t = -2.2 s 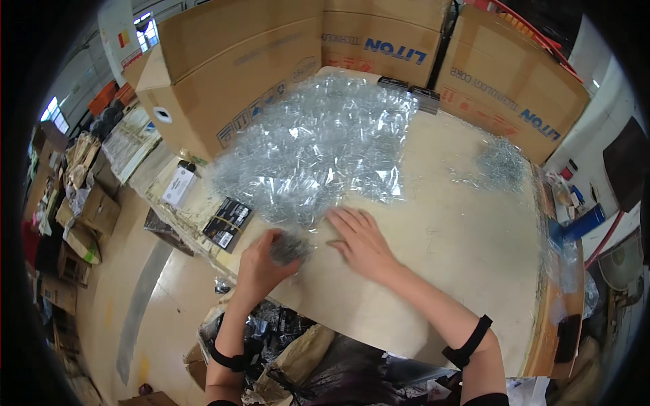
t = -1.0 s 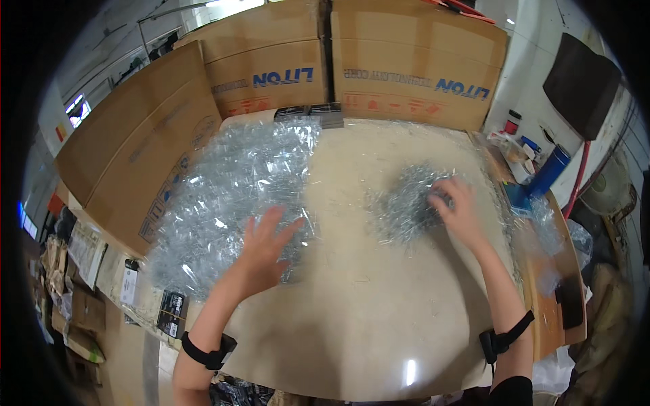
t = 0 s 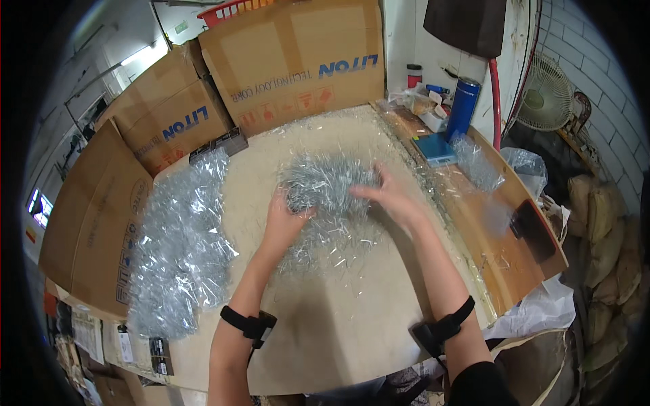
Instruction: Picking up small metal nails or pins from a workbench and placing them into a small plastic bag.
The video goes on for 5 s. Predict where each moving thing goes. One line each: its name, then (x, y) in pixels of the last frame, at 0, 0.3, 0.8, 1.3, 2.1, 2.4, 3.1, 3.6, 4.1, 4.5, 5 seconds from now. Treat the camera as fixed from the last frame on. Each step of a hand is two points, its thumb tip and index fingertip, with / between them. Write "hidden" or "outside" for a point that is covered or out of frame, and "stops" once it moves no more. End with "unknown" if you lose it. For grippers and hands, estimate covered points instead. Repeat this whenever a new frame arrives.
tangled clump of metal nails: (328, 186) (355, 207) (354, 169) (344, 140) (351, 152) (347, 156) (342, 157) stops
left hand: (308, 206)/(294, 181) (327, 237)/(324, 213) (311, 183)/(302, 164) (291, 151)/(286, 132) (302, 143)/(294, 127) (300, 139)/(289, 128) (307, 287)/(309, 265) (313, 303)/(311, 291) (307, 297)/(306, 279) (332, 285)/(332, 272) (300, 251)/(294, 240)
right hand: (355, 187)/(366, 170) (371, 202)/(375, 181) (394, 150)/(398, 159) (396, 136)/(395, 145) (401, 134)/(400, 143) (400, 140)/(402, 149) (354, 227)/(357, 197) (373, 297)/(364, 269) (485, 226)/(487, 220) (487, 229)/(490, 223) (507, 220)/(512, 216)

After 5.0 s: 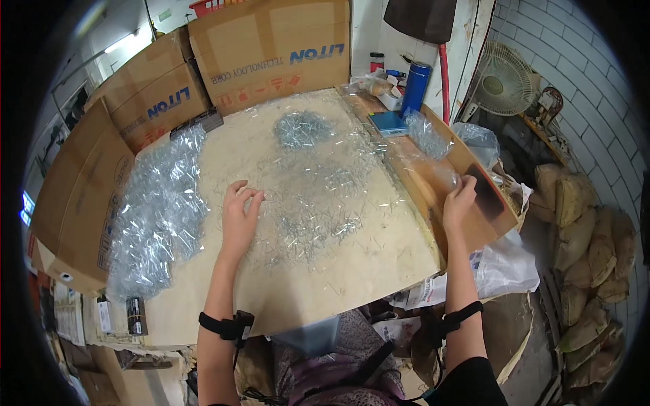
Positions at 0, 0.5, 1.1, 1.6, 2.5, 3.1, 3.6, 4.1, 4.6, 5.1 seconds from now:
small clear plastic bag: (447, 181) (447, 183) (437, 196) (328, 332) (327, 360) (327, 364) (331, 364) (333, 362) stops
left hand: (263, 200)/(259, 190) (282, 237)/(282, 229) (260, 238)/(257, 215) (320, 333)/(317, 330) (319, 360)/(314, 358) (324, 363)/(324, 359) (325, 362)/(323, 359) (328, 369)/(326, 365) stops
right hand: (456, 182)/(460, 179) (445, 182)/(450, 183) (434, 194)/(429, 192) (335, 329)/(333, 327) (338, 349)/(345, 342) (287, 281)/(278, 262) (318, 283)/(306, 268) (303, 334)/(292, 319) (353, 294)/(327, 276) (271, 321)/(257, 301)

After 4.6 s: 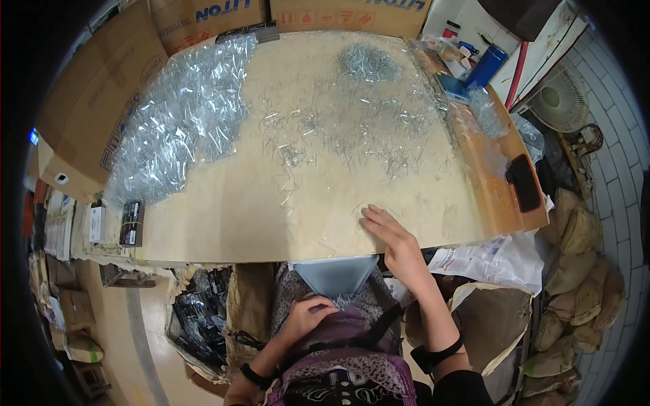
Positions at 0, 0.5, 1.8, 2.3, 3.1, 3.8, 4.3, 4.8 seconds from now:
small clear plastic bag: (345, 308) (347, 309) (348, 309) (347, 309) (343, 316) (334, 288) (312, 267) (293, 211)
left hand: (335, 311)/(333, 307) (337, 314)/(336, 310) (335, 308)/(333, 305) (337, 312)/(335, 307) (337, 326)/(339, 312) (334, 304)/(337, 285) (323, 273)/(321, 253) (305, 218)/(297, 198)
right hand: (391, 239)/(372, 212) (297, 249)/(288, 223) (299, 231)/(297, 204) (361, 293)/(361, 275) (352, 319)/(347, 313) (346, 275)/(339, 260) (326, 252)/(319, 246) (319, 197)/(311, 186)

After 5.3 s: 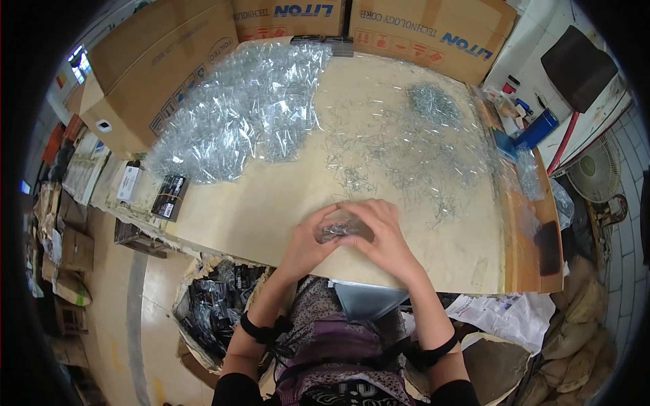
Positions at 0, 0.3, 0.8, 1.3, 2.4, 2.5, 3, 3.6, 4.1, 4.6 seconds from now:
small clear plastic bag: (337, 229) (353, 233) (197, 204) (185, 193) (177, 194) stops
small clear plastic bag: hidden hidden hidden (529, 220) (385, 309) (378, 310) (369, 336) (361, 346) (357, 344) (353, 334)
left hand: (347, 242)/(339, 207) (341, 231)/(335, 197) (194, 199)/(191, 199) (174, 196)/(164, 195) (374, 310)/(373, 310) (359, 310)/(357, 311) (359, 316)/(364, 308) (361, 328)/(357, 330) (360, 337)/(347, 335) (345, 327)/(339, 320)
right hand: (348, 234)/(347, 215) (365, 220)/(368, 219) (504, 213)/(515, 201) (524, 227)/(530, 224) (395, 295)/(394, 293) (401, 293)/(398, 296) (380, 318)/(379, 318) (375, 334)/(374, 336) (365, 341)/(361, 336) (365, 328)/(374, 322)

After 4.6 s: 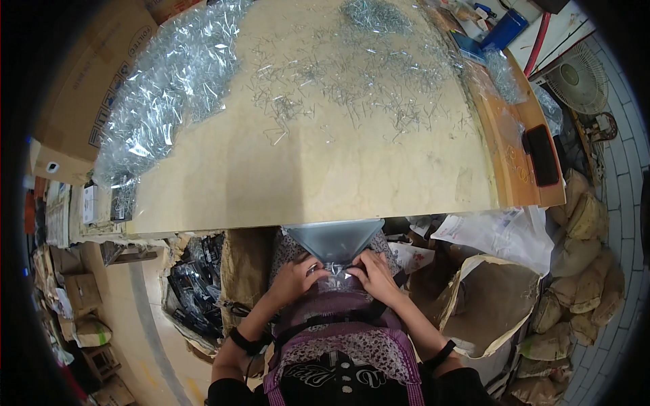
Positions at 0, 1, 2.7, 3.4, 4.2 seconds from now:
left hand: (326, 275)/(318, 268) (332, 272)/(333, 267) (334, 288)/(334, 284) (335, 282)/(335, 278) (335, 280)/(336, 277)
right hand: (349, 271)/(358, 262) (353, 147)/(331, 129) (380, 260)/(365, 250) (359, 259)/(353, 242) (354, 285)/(349, 265)

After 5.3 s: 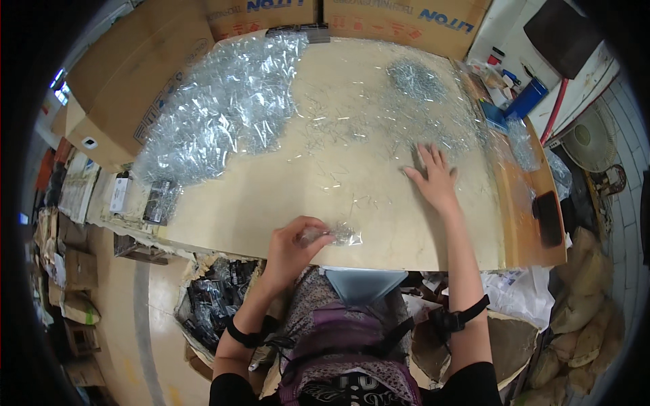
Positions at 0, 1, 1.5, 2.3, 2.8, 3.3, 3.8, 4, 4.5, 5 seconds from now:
small clear plastic bag: (335, 235) (189, 205) (170, 203) stops
small clear plastic bag: hidden hidden hidden (362, 333) (355, 324) (358, 322) (362, 333) (366, 328) (365, 318) (365, 320)
left hand: (331, 240)/(324, 228) (195, 205)/(186, 206) (245, 226)/(267, 213) (346, 319)/(339, 318) (346, 320)/(349, 312) (350, 316)/(351, 310) (353, 326)/(353, 318) (353, 328)/(353, 321) (352, 318)/(352, 313) (351, 321)/(352, 317)
right hand: (401, 174)/(412, 152) (385, 155)/(391, 138) (369, 269)/(369, 231) (373, 316)/(378, 317) (413, 253)/(428, 237) (373, 201)/(371, 179) (342, 281)/(346, 249) (360, 276)/(364, 246) (334, 229)/(325, 210) (392, 301)/(384, 292)

